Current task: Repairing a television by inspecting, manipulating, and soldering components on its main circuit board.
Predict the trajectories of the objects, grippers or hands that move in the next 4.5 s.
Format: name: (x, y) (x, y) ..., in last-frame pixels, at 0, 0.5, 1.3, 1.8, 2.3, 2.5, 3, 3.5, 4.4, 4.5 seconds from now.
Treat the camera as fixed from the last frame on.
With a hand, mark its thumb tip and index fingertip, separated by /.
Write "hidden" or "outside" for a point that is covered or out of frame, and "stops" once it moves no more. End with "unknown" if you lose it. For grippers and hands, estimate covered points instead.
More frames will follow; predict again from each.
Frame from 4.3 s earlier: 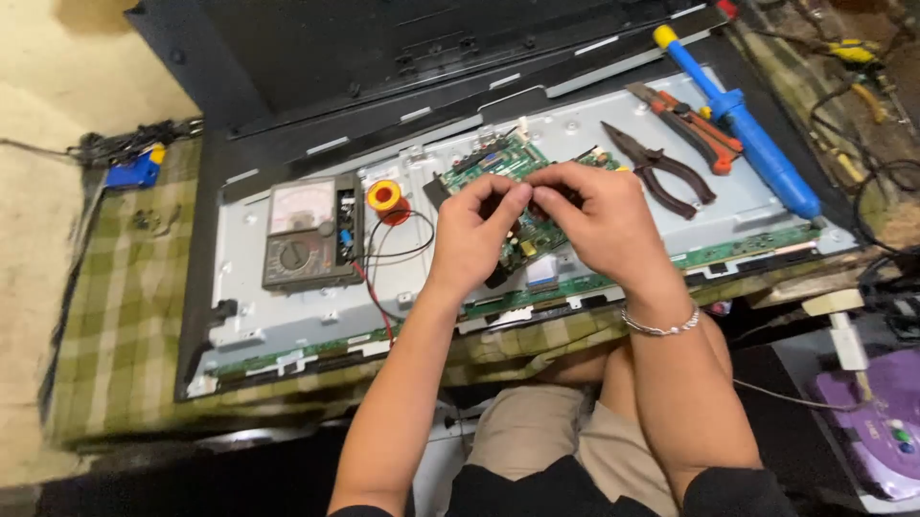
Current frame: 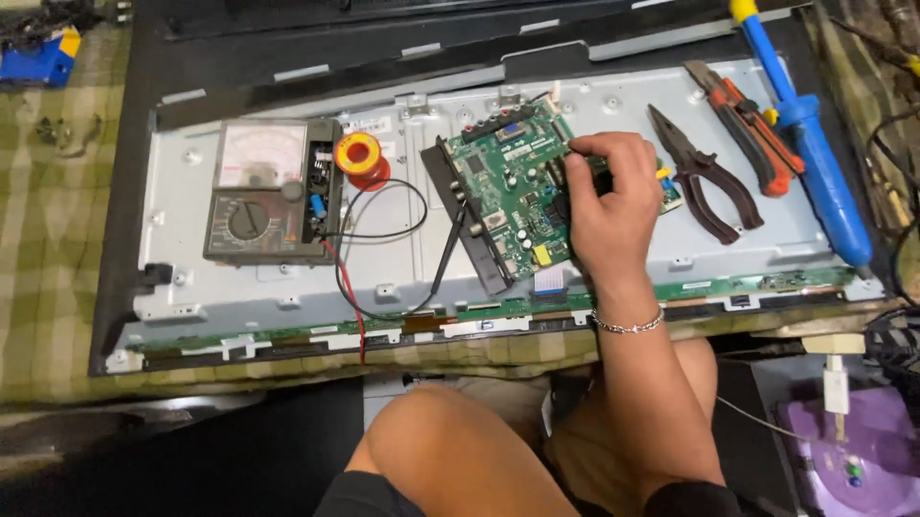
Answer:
right hand: (578, 152)/(572, 146) (579, 158)/(573, 153) (578, 157)/(574, 150) (547, 124)/(537, 115) (576, 109)/(565, 93) (591, 112)/(584, 94) (594, 139)/(589, 113) (576, 153)/(574, 130) (541, 183)/(547, 155) (543, 183)/(546, 155)

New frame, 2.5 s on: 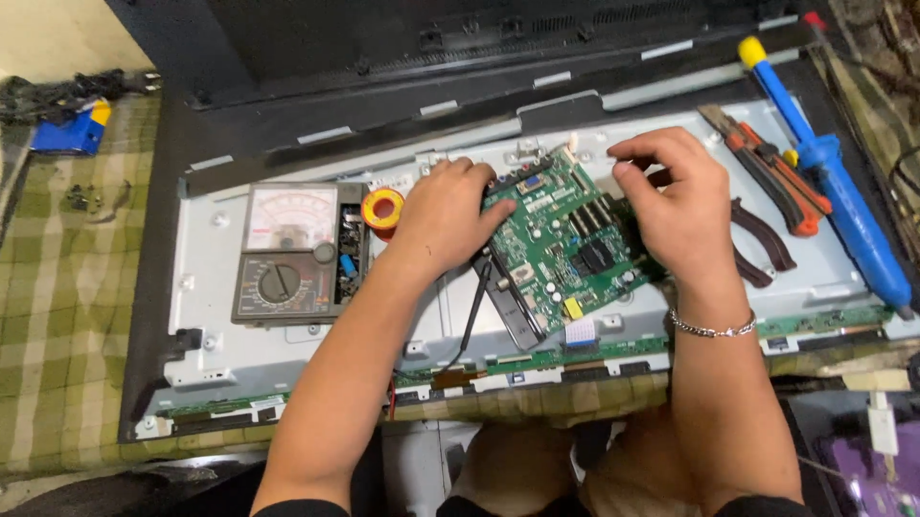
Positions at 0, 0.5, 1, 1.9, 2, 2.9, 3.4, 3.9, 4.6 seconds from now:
left hand: (510, 205)/(488, 185) (497, 199)/(492, 179) (501, 200)/(491, 179) (558, 218)/(555, 215) (556, 218)/(552, 216) (568, 229)/(563, 219) (524, 195)/(510, 168) stops
right hand: (621, 163)/(615, 148) (625, 190)/(620, 165) (608, 204)/(606, 182) (576, 235)/(581, 208) (578, 236)/(580, 209) (583, 222)/(586, 218) (604, 250)/(604, 242) (581, 266)/(575, 262) (581, 267)/(575, 261)

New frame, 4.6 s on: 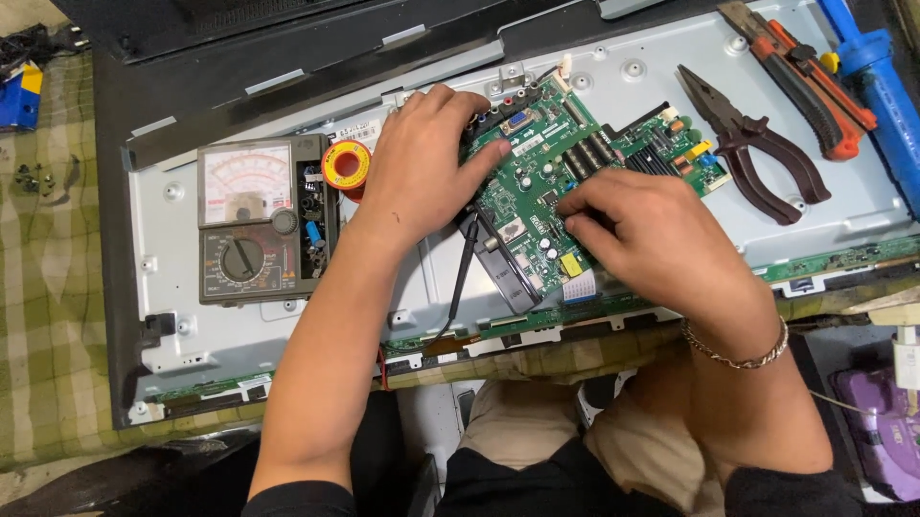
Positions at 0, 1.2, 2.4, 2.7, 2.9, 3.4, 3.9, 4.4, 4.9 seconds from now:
left hand: (504, 144)/(484, 109) (503, 144)/(485, 108) (499, 144)/(484, 111) (499, 146)/(484, 110) (499, 144)/(484, 111) (497, 148)/(485, 109) (490, 148)/(483, 106) (487, 146)/(481, 109) (489, 131)/(472, 122)

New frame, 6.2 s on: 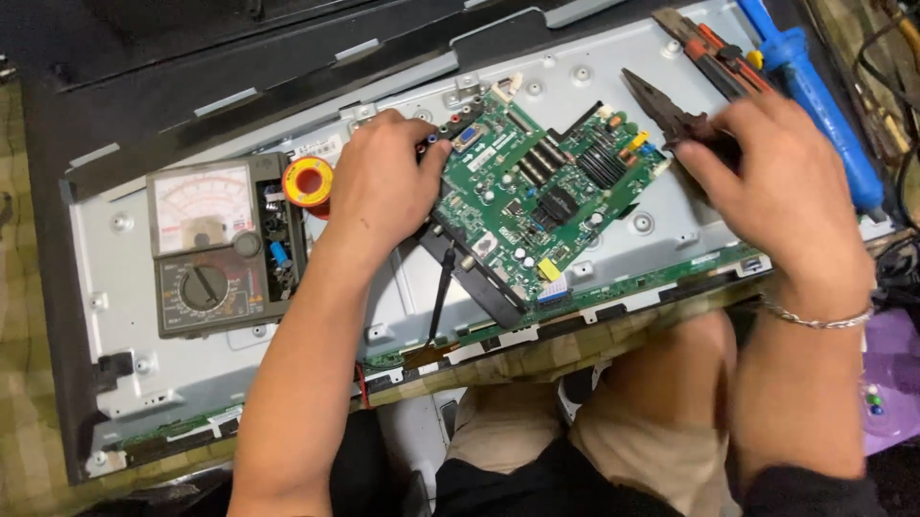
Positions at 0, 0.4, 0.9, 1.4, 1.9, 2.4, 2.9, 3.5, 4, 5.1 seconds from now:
needle-nose pliers with dark handles: (693, 132) (731, 146) (643, 275) (633, 277) (632, 275) (633, 273) (637, 273) (640, 274) (646, 272) (742, 195)
left hand: (446, 140)/(435, 139) (443, 144)/(433, 141) (445, 144)/(435, 133) (444, 145)/(432, 137) (442, 149)/(429, 149) (440, 152)/(422, 164) (440, 152)/(424, 162) (440, 155)/(426, 157) (440, 154)/(425, 163) (439, 154)/(424, 154)
right hand: (688, 151)/(712, 136) (749, 173)/(751, 173) (640, 308)/(677, 293) (635, 310)/(673, 295) (688, 295)/(688, 310) (701, 291)/(688, 308) (669, 309)/(683, 298) (691, 301)/(695, 306) (710, 295)/(705, 305) (731, 212)/(767, 189)

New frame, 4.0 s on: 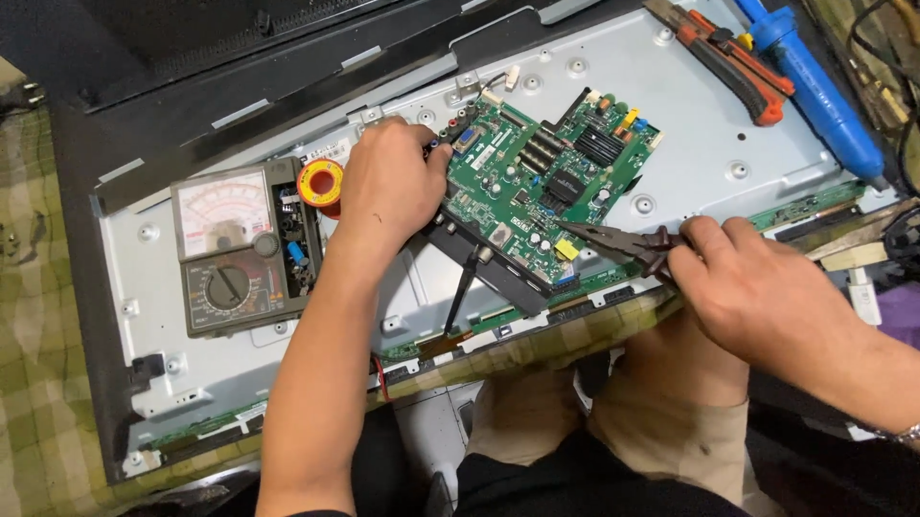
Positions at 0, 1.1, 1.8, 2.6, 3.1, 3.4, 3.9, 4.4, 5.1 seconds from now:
needle-nose pliers with dark handles: (651, 248) (742, 167) stops
right hand: (716, 267)/(711, 276) (733, 185)/(766, 159) (630, 469)/(616, 458) (651, 265)/(641, 244) (597, 180)/(606, 164) (572, 188)/(570, 174) (543, 211)/(539, 204) (543, 213)/(542, 206) (555, 220)/(539, 205)

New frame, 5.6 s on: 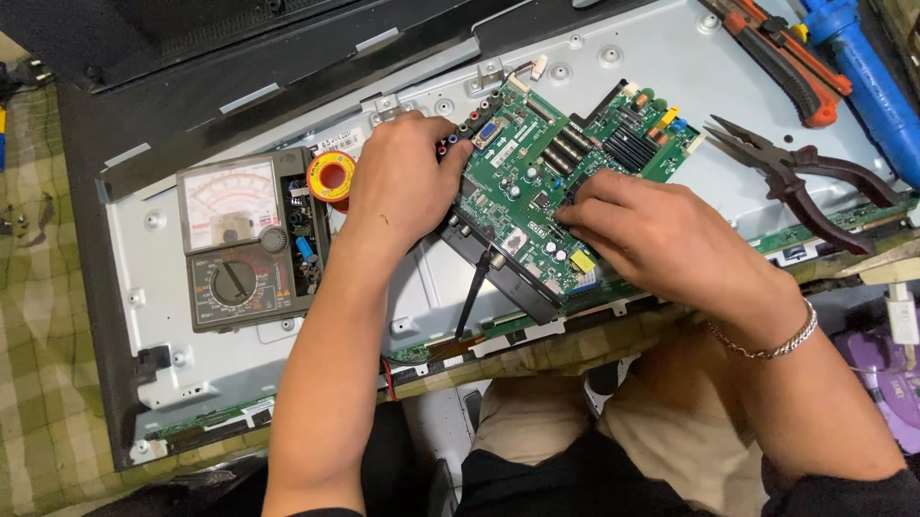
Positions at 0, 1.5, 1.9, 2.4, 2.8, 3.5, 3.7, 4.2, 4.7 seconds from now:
needle-nose pliers with dark handles: (791, 168) (840, 200) (686, 265) (669, 257) (665, 263) (667, 259) (669, 257) (667, 259) (665, 265)
left hand: (466, 142)/(454, 138) (593, 359)/(583, 197) (568, 344)/(565, 217) (564, 334)/(564, 217) (569, 332)/(564, 221) (574, 323)/(573, 223) (569, 321)/(573, 223) (552, 322)/(574, 220) (547, 325)/(574, 223)
right hand: (577, 237)/(563, 213) (822, 223)/(859, 214) (688, 301)/(729, 279) (671, 292)/(714, 266) (726, 280)/(718, 294) (731, 268)/(725, 288) (729, 264)/(731, 289) (741, 268)/(723, 287) (728, 275)/(724, 301)

